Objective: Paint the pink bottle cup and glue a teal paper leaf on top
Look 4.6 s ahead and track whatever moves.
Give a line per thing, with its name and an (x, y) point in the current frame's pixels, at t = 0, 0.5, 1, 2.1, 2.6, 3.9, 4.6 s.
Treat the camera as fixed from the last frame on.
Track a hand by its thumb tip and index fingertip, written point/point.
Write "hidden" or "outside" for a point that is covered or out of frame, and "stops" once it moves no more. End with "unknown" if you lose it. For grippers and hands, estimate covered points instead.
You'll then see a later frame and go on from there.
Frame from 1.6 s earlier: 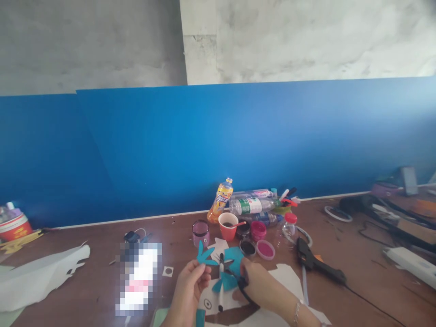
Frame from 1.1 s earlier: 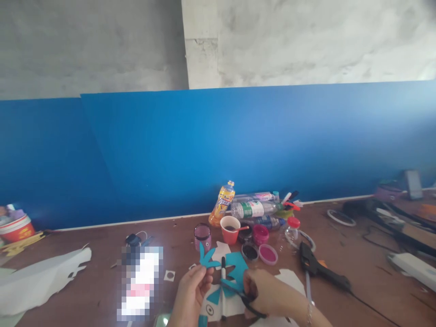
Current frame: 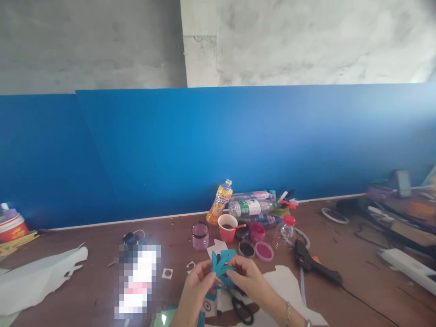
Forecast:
black hot glue gun: (312, 262) (312, 262) (312, 262) (303, 258) (323, 254) (241, 286) (239, 290)
left hand: (217, 271)/(215, 264) (215, 269)/(209, 279) (214, 267)/(209, 279) (210, 266)/(208, 275) (212, 261)/(210, 272) (211, 261)/(208, 271) (213, 263)/(211, 274)
right hand: (225, 272)/(228, 276) (227, 274)/(229, 277) (227, 270)/(232, 276) (318, 267)/(306, 258) (330, 264)/(325, 260) (242, 295)/(240, 293) (243, 300)/(238, 296)

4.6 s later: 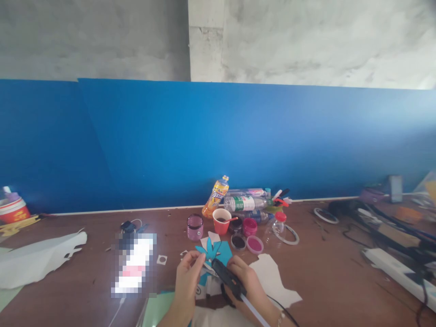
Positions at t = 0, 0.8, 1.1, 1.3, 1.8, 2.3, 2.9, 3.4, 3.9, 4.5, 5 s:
black hot glue gun: (228, 277) (228, 277) (228, 277) (229, 277) (230, 276) (229, 276) (229, 277) (228, 279) (230, 275) (229, 282) (268, 266)

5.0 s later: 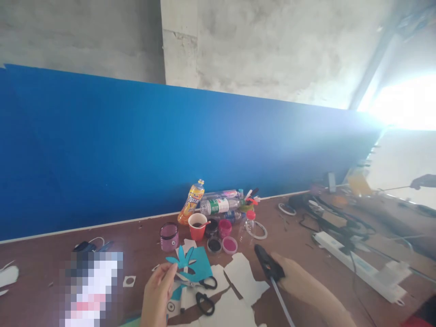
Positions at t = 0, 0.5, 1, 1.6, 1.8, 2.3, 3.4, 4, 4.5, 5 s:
teal paper leaf: (181, 260) (181, 258) (158, 242) (155, 230) (158, 231) (159, 229) (159, 228) (159, 224) (155, 224) (162, 217)
black-handled scissors: (199, 290) (199, 290) (199, 290) (199, 290) (199, 290) (199, 288) (198, 249) (196, 244) (196, 254) (199, 256)
black hot glue gun: (242, 263) (265, 248) (269, 250) stops
left hand: (178, 263)/(176, 274) (177, 263)/(174, 275) (155, 247)/(154, 253) (150, 236)/(150, 239) (152, 235)/(153, 240) (154, 234)/(154, 239) (155, 233)/(155, 238) (154, 230)/(154, 233) (151, 230)/(151, 233) (159, 221)/(157, 222)

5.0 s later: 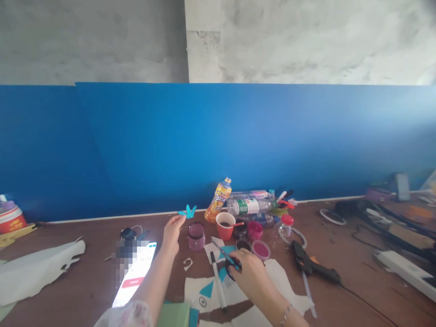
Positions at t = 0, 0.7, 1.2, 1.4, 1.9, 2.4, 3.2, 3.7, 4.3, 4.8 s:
black-handled scissors: (228, 257) (225, 257) (227, 259) (227, 259) (228, 259) (215, 245) (206, 238) stops
left hand: (186, 216)/(184, 217) (187, 219)/(185, 220) (188, 220)/(186, 221) (189, 221)/(188, 222) (190, 222)/(188, 224) stops
right hand: (235, 266)/(228, 262) (231, 266)/(224, 260) (233, 266)/(225, 257) (233, 267)/(226, 260) (234, 266)/(227, 262) (221, 254)/(214, 248) (212, 245)/(210, 248) stops

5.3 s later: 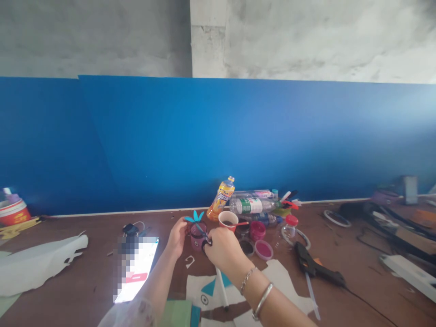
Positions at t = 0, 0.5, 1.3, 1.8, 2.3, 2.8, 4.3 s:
black-handled scissors: (206, 236) (208, 236) (209, 239) (209, 239) (207, 238) (207, 238) (220, 246)
right hand: (210, 244)/(210, 245) (213, 244)/(212, 246) (214, 245)/(213, 246) (214, 245)/(213, 246) (212, 245)/(212, 246) (212, 247)/(211, 247) (227, 255)/(226, 259)

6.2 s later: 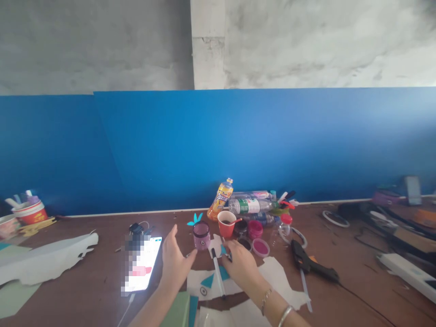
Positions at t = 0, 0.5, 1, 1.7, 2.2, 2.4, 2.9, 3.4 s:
teal paper leaf: (196, 221) (196, 221) (196, 220) (196, 220) (197, 217) (195, 214) (198, 212) (201, 208)
left hand: (191, 248)/(176, 227) (200, 253)/(179, 225) (202, 251)/(182, 225) (202, 249)/(183, 225) (201, 247)/(182, 224) (202, 246)/(184, 223) (204, 247)/(186, 222) (204, 242)/(185, 221)
right hand: (226, 255)/(221, 247) (218, 253)/(215, 234) (218, 256)/(215, 236) (218, 257)/(215, 237) (220, 258)/(215, 237) (219, 257)/(215, 236) (217, 255)/(218, 234) (219, 255)/(217, 238)

